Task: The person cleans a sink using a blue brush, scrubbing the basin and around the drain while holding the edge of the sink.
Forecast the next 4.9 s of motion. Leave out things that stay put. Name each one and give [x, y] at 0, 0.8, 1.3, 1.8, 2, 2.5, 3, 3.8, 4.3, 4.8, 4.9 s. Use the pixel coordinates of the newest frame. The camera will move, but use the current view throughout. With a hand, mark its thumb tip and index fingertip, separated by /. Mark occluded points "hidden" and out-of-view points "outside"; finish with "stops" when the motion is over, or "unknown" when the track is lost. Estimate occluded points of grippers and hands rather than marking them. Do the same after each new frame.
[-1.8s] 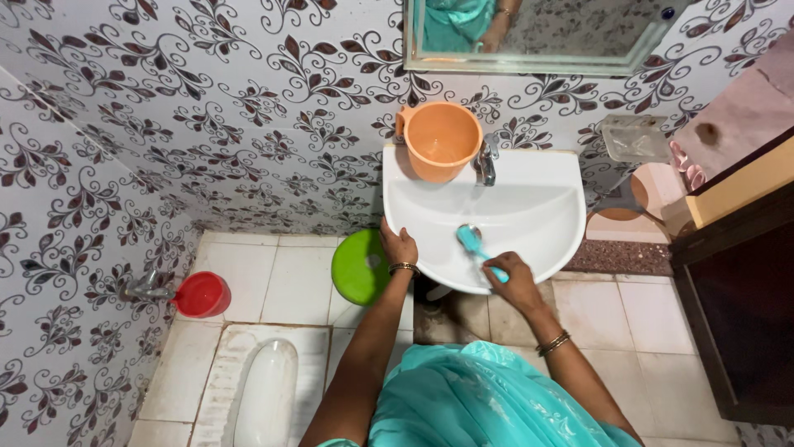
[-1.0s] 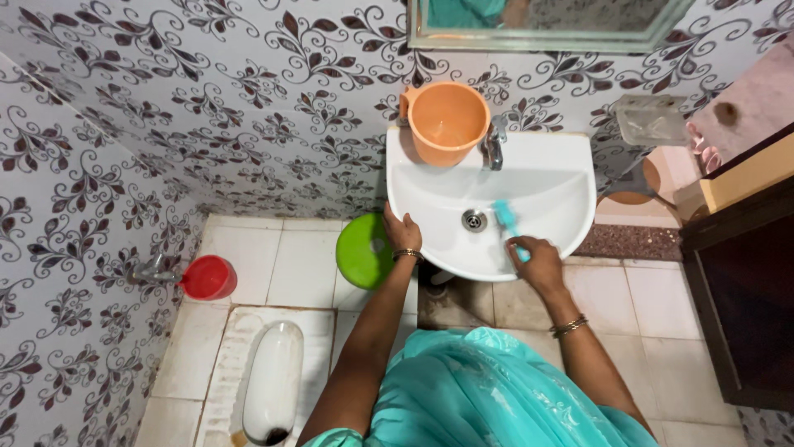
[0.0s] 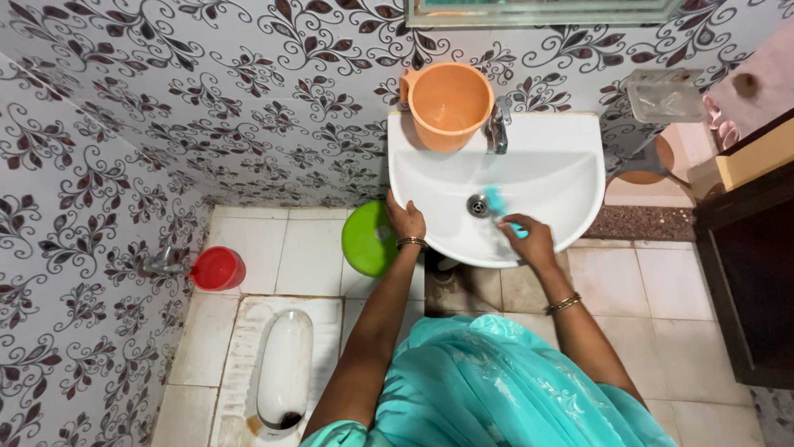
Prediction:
blue scrub brush: [504, 214] [465, 226] [526, 232] [572, 217] [524, 233] [546, 212] [476, 223] [528, 232] [547, 238] [632, 161] [619, 162]
left hand: [411, 203]/[389, 190] [411, 202]/[388, 190] [410, 202]/[387, 189] [409, 202]/[386, 189] [410, 200]/[387, 188] [407, 204]/[385, 192] [413, 199]/[388, 192] [412, 203]/[381, 201] [415, 189]/[386, 172] [407, 175]/[378, 173] [403, 177]/[376, 173]
right hand: [499, 225]/[504, 219] [481, 230]/[481, 228] [525, 240]/[529, 235] [568, 228]/[574, 222] [520, 243]/[524, 237] [532, 230]/[536, 225] [487, 234]/[486, 227] [532, 243]/[532, 236] [564, 243]/[562, 235] [628, 187]/[634, 179] [617, 183]/[621, 175]

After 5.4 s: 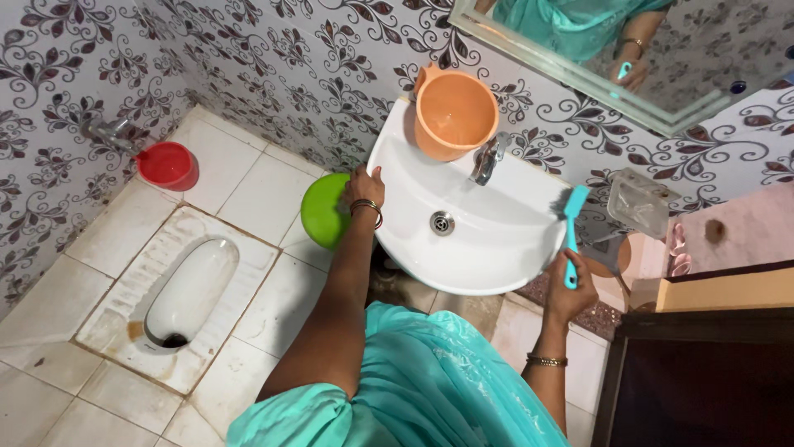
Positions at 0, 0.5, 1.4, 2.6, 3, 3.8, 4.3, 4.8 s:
blue scrub brush: [571, 236] [542, 215] [566, 240] [563, 237] [528, 208] [523, 201] [528, 205] [566, 226]
right hand: [560, 255]/[566, 248] [533, 238]/[542, 232] [548, 259]/[555, 251] [544, 259]/[550, 252] [514, 232]/[520, 224] [511, 227]/[514, 217] [512, 230]/[518, 221] [543, 246]/[549, 240]

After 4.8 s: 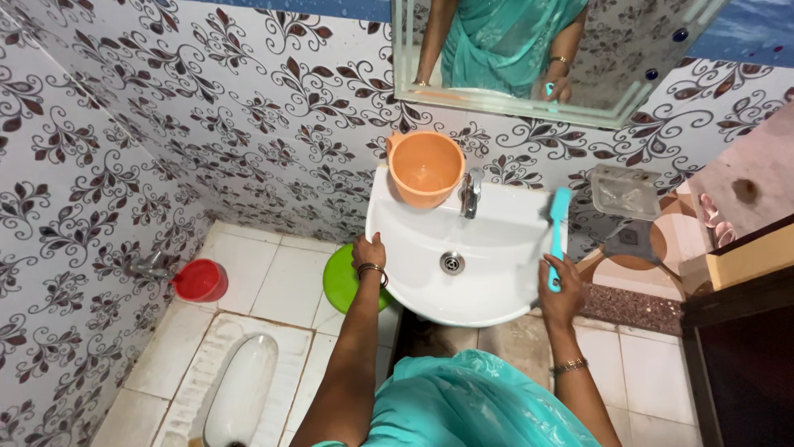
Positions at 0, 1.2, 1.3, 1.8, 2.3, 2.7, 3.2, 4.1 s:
blue scrub brush: [556, 238] [563, 246] [548, 242] [565, 261] [532, 249] [502, 248] [511, 233] [555, 245]
right hand: [541, 264]/[545, 256] [551, 271]/[555, 264] [535, 268]/[540, 259] [552, 291]/[555, 282] [527, 277]/[529, 269] [504, 278]/[506, 270] [506, 262]/[509, 254] [543, 270]/[547, 261]

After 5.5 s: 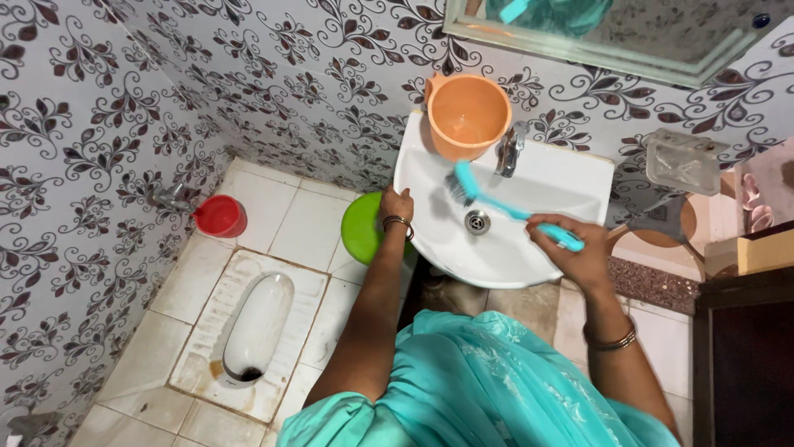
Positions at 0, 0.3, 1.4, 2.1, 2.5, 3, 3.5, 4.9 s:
blue scrub brush: [514, 211] [500, 131] [536, 206] [472, 236] [535, 240] [470, 243] [466, 251] [471, 252]
left hand: [408, 190]/[395, 189] [410, 194]/[396, 193] [411, 188]/[400, 192] [407, 184]/[399, 193] [404, 183]/[398, 193] [402, 186]/[385, 176] [412, 198]/[397, 178] [415, 189]/[388, 177]
right hand: [533, 232]/[533, 221] [512, 143]/[511, 134] [552, 234]/[553, 224] [470, 254]/[474, 245] [521, 256]/[528, 251] [482, 254]/[483, 249] [475, 262]/[475, 256] [480, 266]/[480, 257]

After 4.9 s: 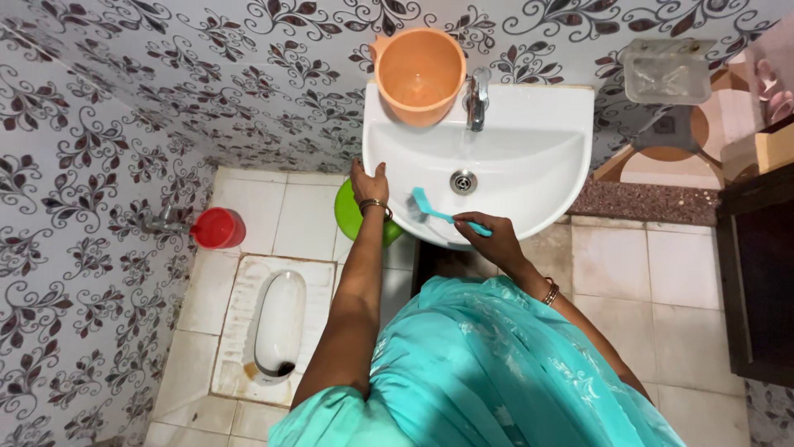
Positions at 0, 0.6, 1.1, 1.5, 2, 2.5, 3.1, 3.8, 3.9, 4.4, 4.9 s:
blue scrub brush: [448, 217] [470, 229] [536, 197] [474, 222] [454, 217] [472, 192] [482, 190] [481, 214] [454, 222] [509, 201] [533, 192]
left hand: [383, 164]/[354, 158] [382, 163]/[370, 167] [382, 163]/[366, 165] [380, 165]/[369, 169] [379, 164]/[368, 167] [378, 163]/[369, 169] [380, 156]/[373, 165] [378, 150]/[376, 163] stops
right hand: [460, 229]/[458, 220] [476, 247]/[475, 235] [526, 222]/[525, 214] [480, 235]/[478, 225] [464, 231]/[461, 221] [468, 211]/[467, 201] [474, 203]/[475, 195] [486, 228]/[487, 220] [467, 230]/[466, 221] [505, 231]/[505, 209] [525, 212]/[524, 207]

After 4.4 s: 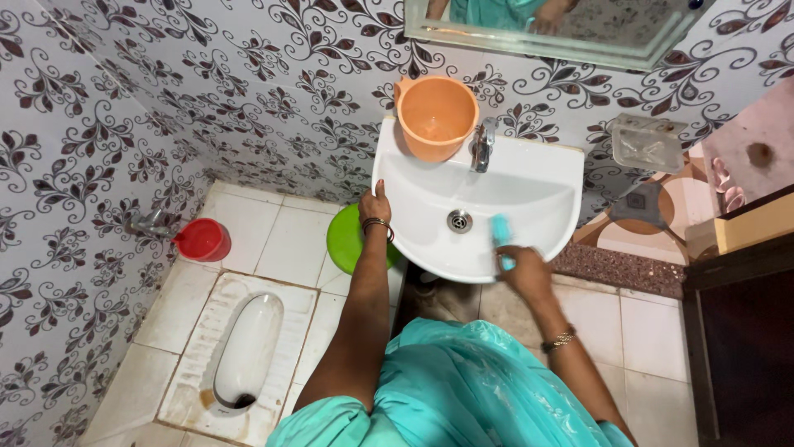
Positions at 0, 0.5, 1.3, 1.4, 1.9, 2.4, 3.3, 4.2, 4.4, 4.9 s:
blue scrub brush: [504, 243] [527, 237] [492, 238] [450, 241] [499, 237] [522, 234] [472, 253] [447, 248] [520, 235] [457, 247]
right hand: [498, 270]/[499, 250] [518, 255]/[518, 250] [486, 261]/[484, 247] [451, 256]/[453, 246] [489, 251]/[491, 242] [508, 251]/[513, 244] [473, 265]/[475, 258] [460, 266]/[461, 258] [513, 257]/[511, 244] [463, 264]/[463, 255]

